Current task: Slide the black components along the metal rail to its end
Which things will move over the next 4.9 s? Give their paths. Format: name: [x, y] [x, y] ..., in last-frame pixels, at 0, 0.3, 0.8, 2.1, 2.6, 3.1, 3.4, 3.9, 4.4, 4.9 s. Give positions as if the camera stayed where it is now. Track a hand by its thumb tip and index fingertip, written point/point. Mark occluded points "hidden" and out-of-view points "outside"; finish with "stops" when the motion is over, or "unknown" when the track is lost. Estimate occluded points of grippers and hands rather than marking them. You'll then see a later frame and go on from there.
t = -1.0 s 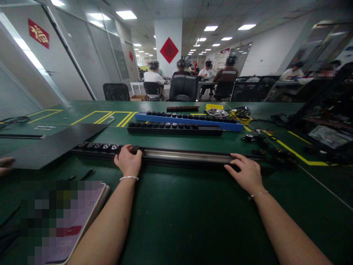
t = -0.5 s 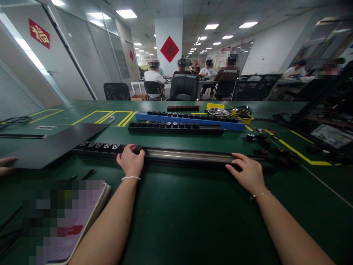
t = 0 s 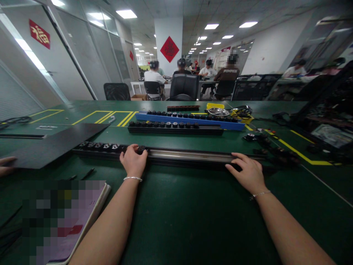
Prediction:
black component with white markings: [140, 150] [142, 150] [145, 151] [155, 152] [157, 152] [160, 152] [161, 152] [164, 152] [166, 152] [168, 152]
left hand: [144, 150]/[138, 146] [146, 151]/[140, 146] [149, 151]/[142, 149] [158, 152]/[153, 152] [158, 152]/[154, 152] [160, 153]/[156, 152] [157, 153]/[158, 152] [158, 153]/[160, 152] [160, 155]/[162, 152] [162, 156]/[164, 153]

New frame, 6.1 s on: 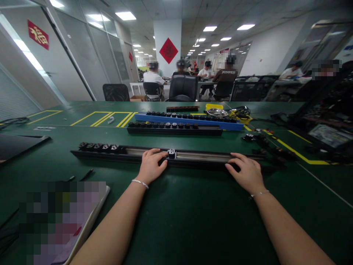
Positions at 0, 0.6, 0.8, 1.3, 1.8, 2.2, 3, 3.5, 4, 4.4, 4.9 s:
black component with white markings: [172, 153] [174, 154] [175, 154] [176, 154] [177, 154] [180, 154] [183, 154] [186, 154] [187, 154] [191, 154] [193, 154]
left hand: [165, 160]/[168, 154] [167, 162]/[169, 154] [169, 163]/[170, 155] [169, 164]/[172, 155] [170, 165]/[173, 156] [171, 167]/[174, 157] [171, 165]/[173, 154] stops
right hand: [227, 164]/[228, 164] [226, 164]/[227, 163] [222, 165]/[223, 162] [207, 164]/[208, 159] [180, 157]/[182, 150] [179, 158]/[181, 150] [182, 155]/[184, 151] [185, 155]/[186, 151] [185, 155]/[188, 152] [189, 155]/[191, 152] [192, 155]/[194, 152]

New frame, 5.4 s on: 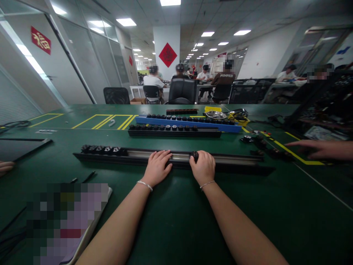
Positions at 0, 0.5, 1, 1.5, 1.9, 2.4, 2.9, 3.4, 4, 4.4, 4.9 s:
black component with white markings: [195, 155] [197, 156] [200, 156] [203, 156] [206, 157] [208, 157] [210, 157] [211, 157] [215, 158] [217, 158] [219, 158]
right hand: [193, 157]/[195, 154] [195, 157]/[197, 154] [198, 157]/[200, 155] [200, 158]/[203, 155] [203, 157]/[205, 155] [205, 157]/[207, 155] [208, 157]/[209, 155] [208, 158]/[210, 155] [212, 157]/[214, 155] [214, 158]/[216, 155] [215, 158]/[217, 155]

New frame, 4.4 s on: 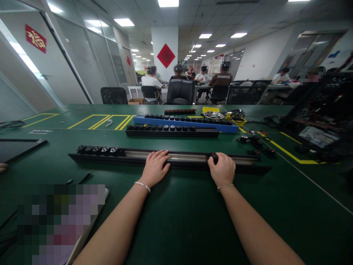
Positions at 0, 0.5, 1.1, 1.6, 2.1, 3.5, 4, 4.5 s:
black component with white markings: [215, 158] [216, 158] [219, 158] [223, 158] [226, 158] [236, 159] [239, 159] [244, 159]
right hand: [212, 157]/[214, 155] [213, 157]/[215, 155] [217, 158]/[218, 156] [220, 158]/[221, 156] [223, 158]/[224, 156] [233, 158]/[235, 156] [236, 158]/[238, 156] [241, 158]/[243, 157]

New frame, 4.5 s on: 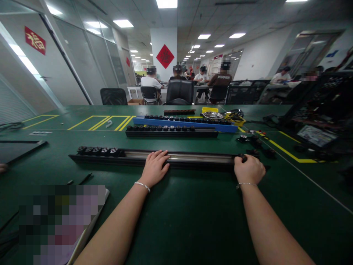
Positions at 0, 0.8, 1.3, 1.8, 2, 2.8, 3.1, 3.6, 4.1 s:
black component with white markings: [243, 158] [246, 158] [249, 158] [252, 159] [255, 160] [260, 164] [263, 165] [267, 167] [270, 167]
left hand: [168, 164]/[171, 157] [168, 164]/[170, 159] [168, 164]/[170, 160] [167, 163]/[169, 162] [168, 164]/[169, 162] [170, 166]/[169, 165] stops
right hand: [240, 158]/[242, 156] [243, 158]/[245, 157] [246, 158]/[248, 157] [249, 159]/[251, 158] [251, 160]/[253, 159] [256, 163]/[257, 162] [258, 164]/[261, 163] [262, 165]/[264, 163] [263, 165]/[264, 163]

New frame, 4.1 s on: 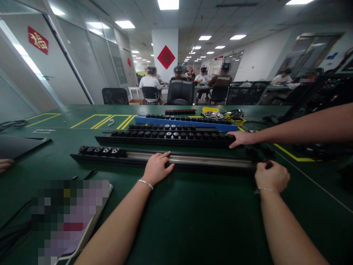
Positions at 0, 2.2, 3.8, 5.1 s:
left hand: [173, 164]/[171, 164] [173, 162]/[170, 163] [172, 163]/[170, 164] [132, 149]/[122, 144]

